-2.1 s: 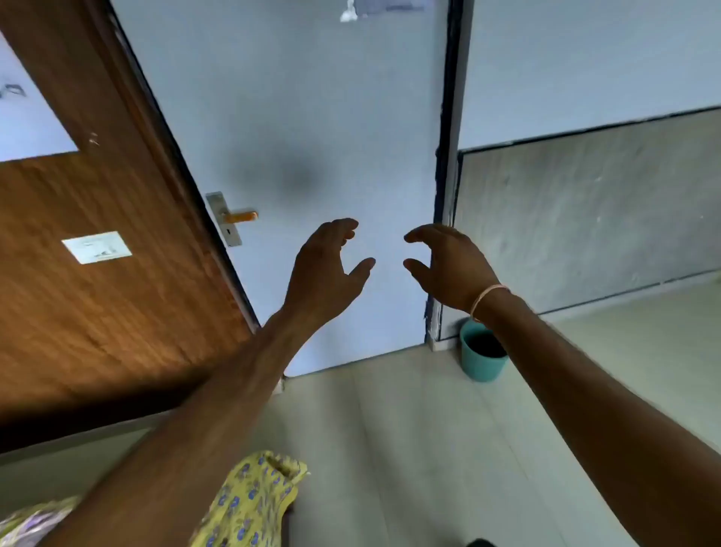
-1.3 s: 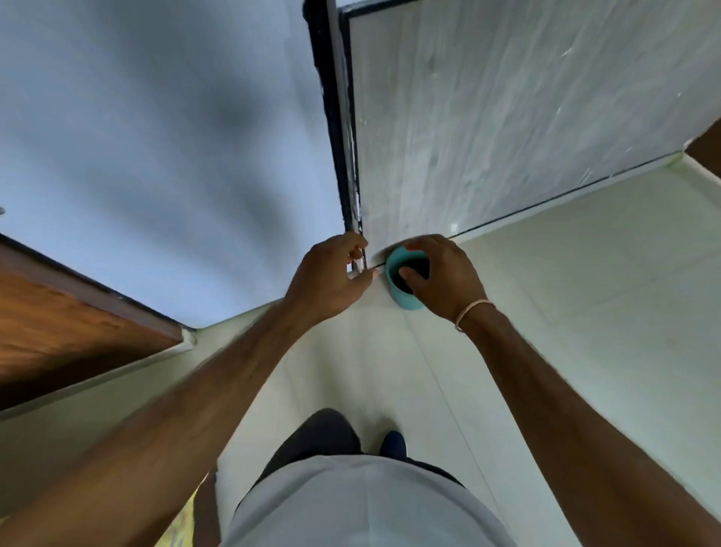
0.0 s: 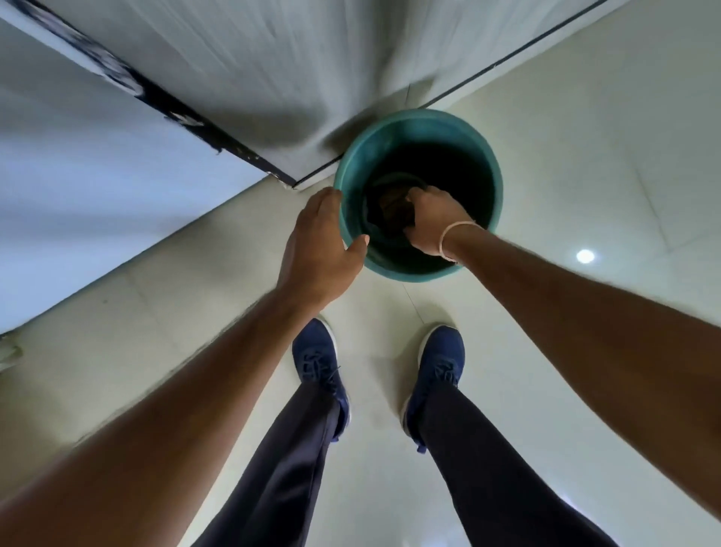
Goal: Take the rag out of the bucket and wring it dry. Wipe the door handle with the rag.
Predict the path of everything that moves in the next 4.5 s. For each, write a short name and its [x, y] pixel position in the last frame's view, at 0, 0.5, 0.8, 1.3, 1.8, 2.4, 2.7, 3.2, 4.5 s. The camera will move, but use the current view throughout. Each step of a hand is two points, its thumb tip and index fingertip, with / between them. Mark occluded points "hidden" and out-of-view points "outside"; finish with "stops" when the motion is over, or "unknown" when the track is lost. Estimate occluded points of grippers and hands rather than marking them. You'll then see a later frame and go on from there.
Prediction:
brown cloth rag: [393, 208] [401, 205] [408, 203] [427, 197] hidden hidden hidden hidden hidden
left hand: [362, 237]/[341, 197] [362, 237]/[344, 203] [361, 236]/[344, 203] [391, 170]/[367, 171] unknown
right hand: [412, 231]/[414, 204] [397, 195]/[396, 181] [401, 200]/[406, 193] [421, 198]/[443, 190] unknown

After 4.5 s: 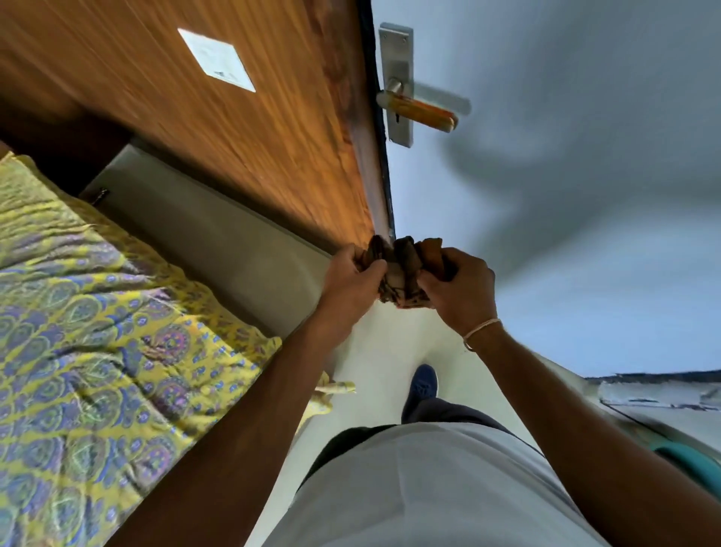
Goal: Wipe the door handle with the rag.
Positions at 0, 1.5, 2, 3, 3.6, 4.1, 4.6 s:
brown cloth rag: [406, 272] [398, 207] [386, 205] [388, 199] [396, 198] [382, 191] [372, 59]
left hand: [380, 265]/[375, 266] [389, 200]/[396, 204] [386, 187]/[387, 183] [384, 186]/[384, 187] [355, 125]/[378, 174] [342, 126]/[347, 136] [338, 113]/[322, 45]
right hand: [423, 272]/[428, 274] [424, 198]/[415, 201] [407, 239]/[435, 226] [394, 208]/[401, 206] [403, 185]/[406, 189] [383, 183]/[397, 184] [372, 80]/[383, 32]

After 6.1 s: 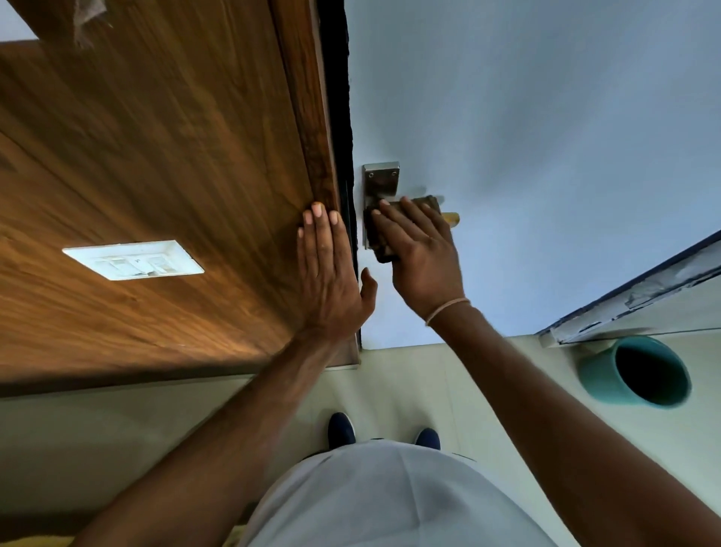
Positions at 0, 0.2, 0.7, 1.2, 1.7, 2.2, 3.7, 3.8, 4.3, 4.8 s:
brown cloth rag: [403, 223] [437, 226] [433, 227] [420, 218] [434, 220] [425, 220] [445, 225] [426, 224] [445, 246] [391, 249]
right hand: [399, 238]/[381, 206] [456, 237]/[447, 200] [406, 260]/[415, 206] [419, 225]/[408, 210] [436, 225]/[427, 211] [426, 224]/[424, 227] [449, 220]/[443, 203] [424, 219]/[415, 203] [461, 248]/[465, 222] [403, 246]/[383, 228]

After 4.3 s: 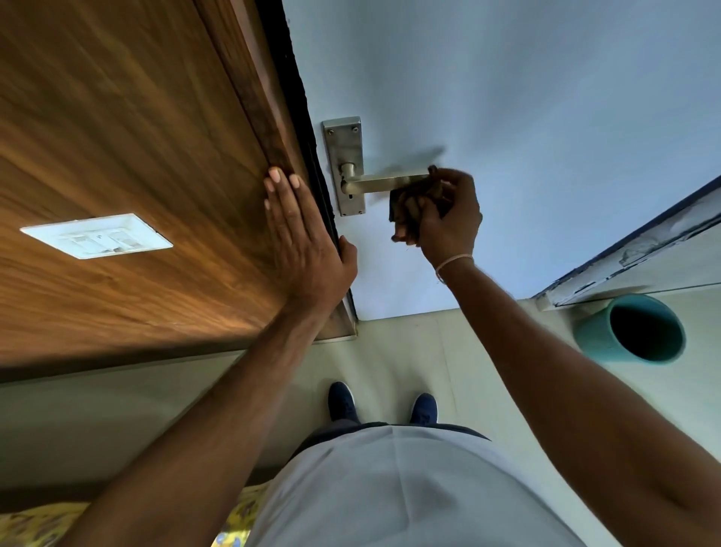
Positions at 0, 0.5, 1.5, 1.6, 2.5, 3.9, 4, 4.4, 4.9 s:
brown cloth rag: [417, 206] [361, 212] [386, 185] [379, 186] [372, 187] [411, 185] [417, 171] [408, 180] [397, 182]
left hand: [340, 239]/[287, 182] [336, 235]/[287, 182] [325, 241]/[287, 182] [326, 240]/[287, 181] [328, 239]/[289, 183] stops
right hand: [433, 208]/[437, 179] [375, 209]/[350, 190] [377, 213]/[380, 191] [366, 212]/[365, 190] [373, 195]/[372, 169] [417, 194]/[410, 171] [421, 191]/[416, 163] [436, 189]/[417, 161] [416, 178]/[407, 154]

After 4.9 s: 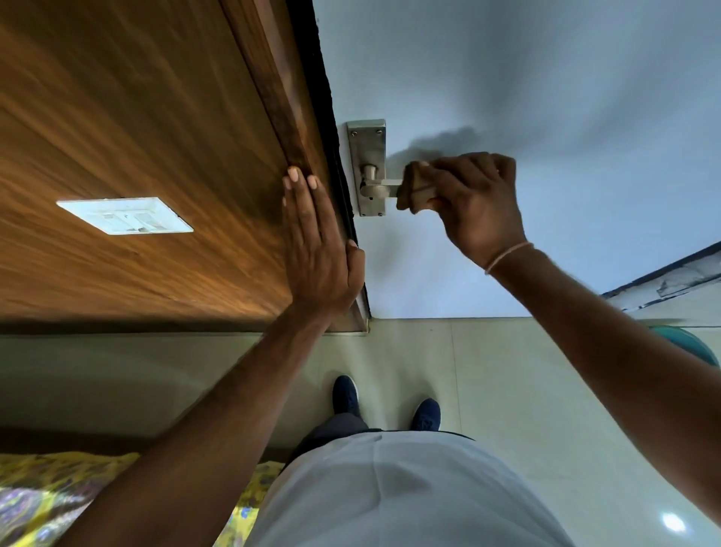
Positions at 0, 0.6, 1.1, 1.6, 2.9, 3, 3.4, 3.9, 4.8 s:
brown cloth rag: [418, 188] [372, 187] [358, 183] [357, 193] [360, 194] [373, 192] [361, 193] [374, 194] [434, 199]
right hand: [438, 186]/[431, 161] [397, 179]/[382, 159] [358, 182]/[352, 189] [377, 185]/[374, 163] [377, 183]/[372, 162] [391, 183]/[395, 160] [379, 186]/[383, 162] [396, 191]/[399, 164] [440, 208]/[448, 183]

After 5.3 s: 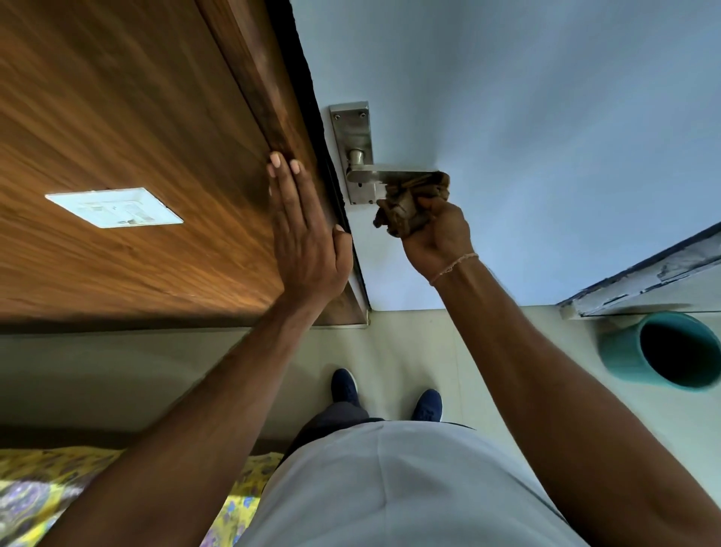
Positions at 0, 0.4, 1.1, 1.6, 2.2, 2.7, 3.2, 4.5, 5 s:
brown cloth rag: [409, 203] [417, 197] [386, 193] [387, 187] [370, 186] [351, 188] [428, 185] [375, 176] [391, 175]
right hand: [416, 208]/[410, 189] [427, 199]/[413, 186] [402, 209]/[403, 190] [393, 197]/[392, 182] [370, 211]/[376, 185] [358, 207]/[354, 176] [435, 198]/[445, 159] [375, 184]/[363, 189] [390, 182]/[380, 181]

